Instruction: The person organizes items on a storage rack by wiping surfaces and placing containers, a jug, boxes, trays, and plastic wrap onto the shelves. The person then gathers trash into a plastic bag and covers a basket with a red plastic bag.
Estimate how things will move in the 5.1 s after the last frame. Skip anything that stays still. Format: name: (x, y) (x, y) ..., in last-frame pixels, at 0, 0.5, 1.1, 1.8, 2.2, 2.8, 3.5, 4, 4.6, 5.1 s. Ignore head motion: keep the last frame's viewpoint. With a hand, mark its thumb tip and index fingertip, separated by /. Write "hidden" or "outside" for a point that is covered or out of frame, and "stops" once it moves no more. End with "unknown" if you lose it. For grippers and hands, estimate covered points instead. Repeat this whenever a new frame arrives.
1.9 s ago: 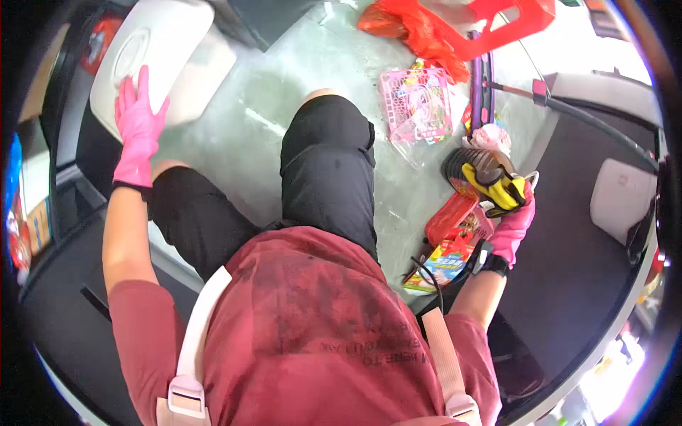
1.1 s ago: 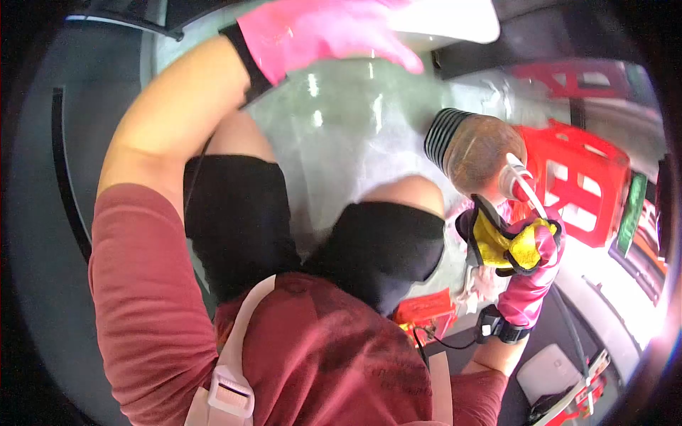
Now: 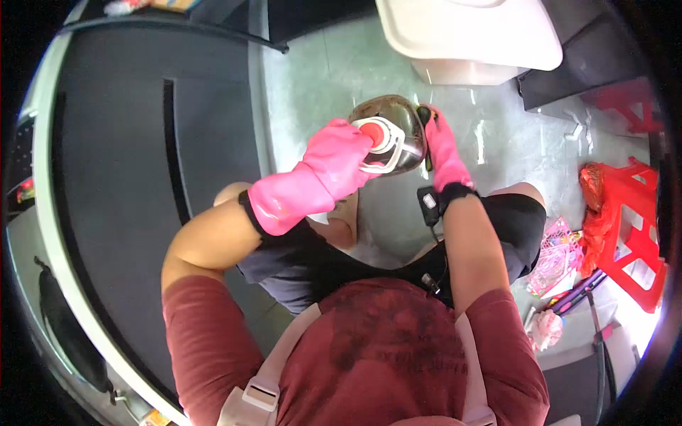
oil jug with red cap and white handle: (387, 133) (399, 105) (347, 88) (248, 12) (229, 5) (222, 13) (206, 18) (213, 19) (262, 11) (269, 20)
gray and yellow cleaning cloth: (424, 122) (409, 99) (376, 165) (344, 76) (309, 50) (313, 3) (281, 8) (321, 93) (388, 80) (360, 27)
left hand: (372, 164)/(359, 156) (363, 63)/(360, 46) (298, 43)/(310, 30) outside outside (220, 23)/(210, 22) (246, 26)/(213, 20) (242, 2)/(228, 11) (256, 13)/(243, 23) (249, 27)/(236, 22)
right hand: (424, 107)/(419, 101) (421, 96)/(422, 84) (407, 131)/(389, 124) (339, 21)/(332, 25) (290, 11)/(299, 16) (269, 34)/(285, 4) outside (295, 73)/(305, 70) (367, 59)/(372, 54) (349, 28)/(351, 13)

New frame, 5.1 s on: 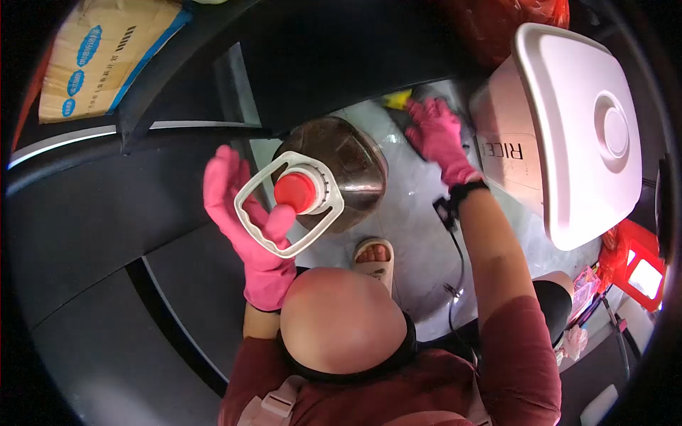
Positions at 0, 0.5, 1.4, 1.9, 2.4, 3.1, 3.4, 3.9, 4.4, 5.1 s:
oil jug with red cap and white handle: (330, 176) (342, 165) (475, 213) (498, 313) stops
gray and yellow cleaning cloth: (403, 110) (487, 211) (546, 248) (541, 238) stops
pale pink rice container with lid: (563, 133) (563, 133) (563, 133) (563, 133) (570, 158) (474, 206) (460, 218) (387, 226) (358, 201) (407, 293)
left hand: (296, 206)/(245, 178) (326, 186)/(319, 160) (463, 215)/(462, 182) (548, 135)/(547, 140) (562, 147)/(541, 130) (320, 268)/(375, 242) (337, 303)/(361, 233) (246, 319)/(240, 270) (219, 307)/(231, 275) (290, 372)/(298, 345)
right hand: (412, 132)/(412, 103) (490, 224)/(499, 202) (561, 256)/(560, 244) (637, 248)/(620, 225) (621, 258)/(609, 251) (590, 249)/(566, 241) (576, 248)/(559, 226) (518, 280)/(512, 197) (439, 138)/(423, 101) (531, 354)/(504, 281)

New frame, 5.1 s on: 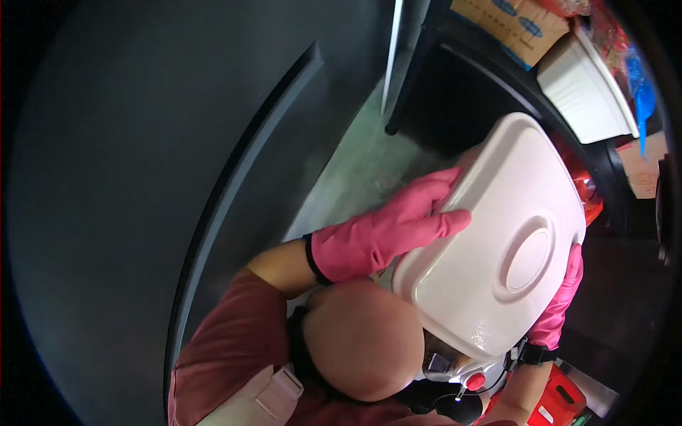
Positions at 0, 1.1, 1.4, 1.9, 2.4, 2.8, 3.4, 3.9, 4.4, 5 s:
oil jug with red cap and white handle: (453, 365) (453, 365) (453, 365) (453, 365) (453, 365) (453, 365) (453, 365) (480, 348) (480, 288) (454, 202)
pale pink rice container with lid: (492, 240) (492, 192) (498, 211) (511, 242) (534, 253) (542, 241) (565, 245) stops
left hand: (469, 217)/(481, 200) (446, 181)/(449, 155) (466, 201)/(464, 171) (539, 203)/(529, 211) (538, 242)/(514, 236) (559, 222)/(544, 221) (581, 222)/(563, 224) (440, 312)/(446, 303) (433, 289)/(453, 269) (438, 208)/(446, 177)
right hand: (584, 244)/(561, 228) (591, 182)/(583, 170) (597, 212)/(587, 199) (592, 268)/(576, 268) (589, 312)/(576, 309) (591, 305)/(585, 298) (588, 316)/(587, 306) (475, 371)/(475, 365) (472, 314)/(471, 299) (460, 226)/(451, 219)

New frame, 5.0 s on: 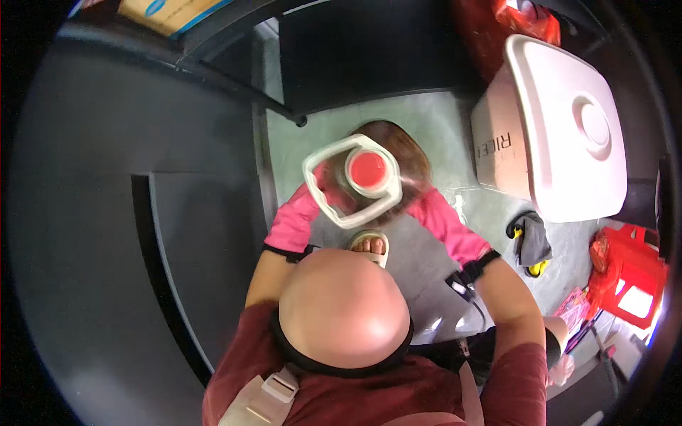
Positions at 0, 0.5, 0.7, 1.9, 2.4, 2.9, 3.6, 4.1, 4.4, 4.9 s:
oil jug with red cap and white handle: (373, 173) (408, 111) (444, 106) (465, 115) stops
gray and yellow cleaning cloth: (531, 242) (531, 242) (526, 238) (319, 122) (456, 210) (439, 203) hidden hidden hidden hidden
left hand: (351, 195)/(353, 149) (375, 137)/(371, 120) (425, 129)/(410, 117) (339, 125)/(316, 110) (461, 234)/(467, 202) (487, 217)/(466, 191) unknown
right hand: (411, 182)/(401, 177) (491, 223)/(490, 212) (535, 248)/(547, 211) (494, 220)/(496, 202) (519, 239)/(517, 216) (610, 312)/(615, 297) unknown

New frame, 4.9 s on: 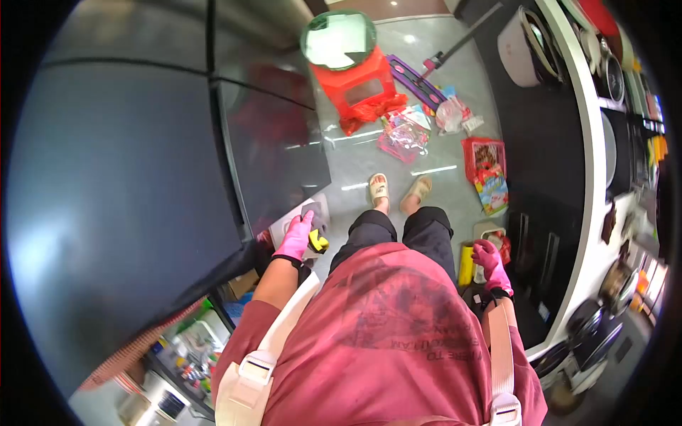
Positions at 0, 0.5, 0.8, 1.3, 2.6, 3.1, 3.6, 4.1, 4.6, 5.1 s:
gray and yellow cleaning cloth: (315, 227) (349, 161) (447, 155) (467, 201) (469, 159) (466, 167) (458, 202) (447, 242) (431, 285) (392, 292)
white plastic tray of food packets: (492, 243) (492, 243) (492, 243) (492, 243) (492, 243) (501, 240) (513, 245) (494, 296) (392, 324) (336, 313)
left hand: (311, 208)/(309, 215) (403, 131)/(380, 129) (516, 130)/(510, 146) (435, 78)/(422, 96) (517, 210)/(513, 199) (508, 212)/(502, 207) (508, 225)/(501, 221) (501, 277)/(493, 270) (424, 341)/(416, 334) (359, 346)/(359, 336)
right hand: (476, 242)/(475, 238) (493, 220)/(499, 212) (507, 154)/(513, 137) (506, 169)/(507, 171) (486, 231)/(486, 234) (496, 234)/(493, 237) (501, 246)/(499, 246) (484, 287)/(480, 287) (378, 308)/(374, 311) (340, 299)/(332, 293)

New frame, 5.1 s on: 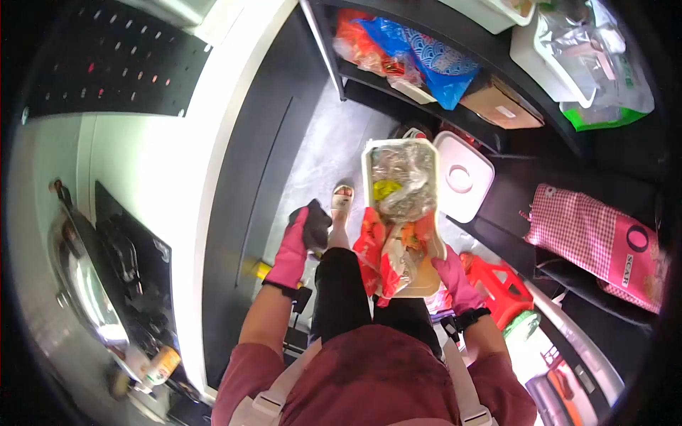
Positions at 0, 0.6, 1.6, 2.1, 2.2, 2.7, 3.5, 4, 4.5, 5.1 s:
gray and yellow cleaning cloth: (314, 226) (442, 179) (453, 171) stops
white plastic tray of food packets: (402, 218) (472, 251) (479, 230) (472, 242) (472, 245) (476, 244) (485, 196) (482, 191) stops
brown cardboard box with white label: (501, 104) (501, 104) (510, 107) (498, 129) (496, 136) (447, 146) (381, 153) (386, 147) (396, 156) (389, 171)
clear square plastic container: hidden hidden hidden (526, 122) (522, 130) (449, 162) (381, 170) (388, 156) (403, 161) (421, 242)
clear round plastic lid: hidden hidden hidden hidden hidden (450, 166) (381, 173) (386, 157) (401, 163) (408, 192)
left hand: (303, 207)/(317, 208) (478, 157)/(473, 157) (515, 87)/(507, 88) (499, 136)/(498, 132) (494, 145)/(493, 139) (411, 179)/(410, 167) (344, 188)/(345, 178) (336, 162)/(339, 152) (344, 158)/(350, 147) (344, 186)/(347, 175)
right hand: (434, 258)/(436, 239) (474, 290)/(477, 280) (490, 261)/(490, 255) (482, 273)/(483, 266) (481, 275)/(483, 268) (489, 272)/(489, 265) (493, 220)/(494, 211) (505, 217)/(504, 210) (454, 174)/(468, 165) (427, 226)/(436, 220)

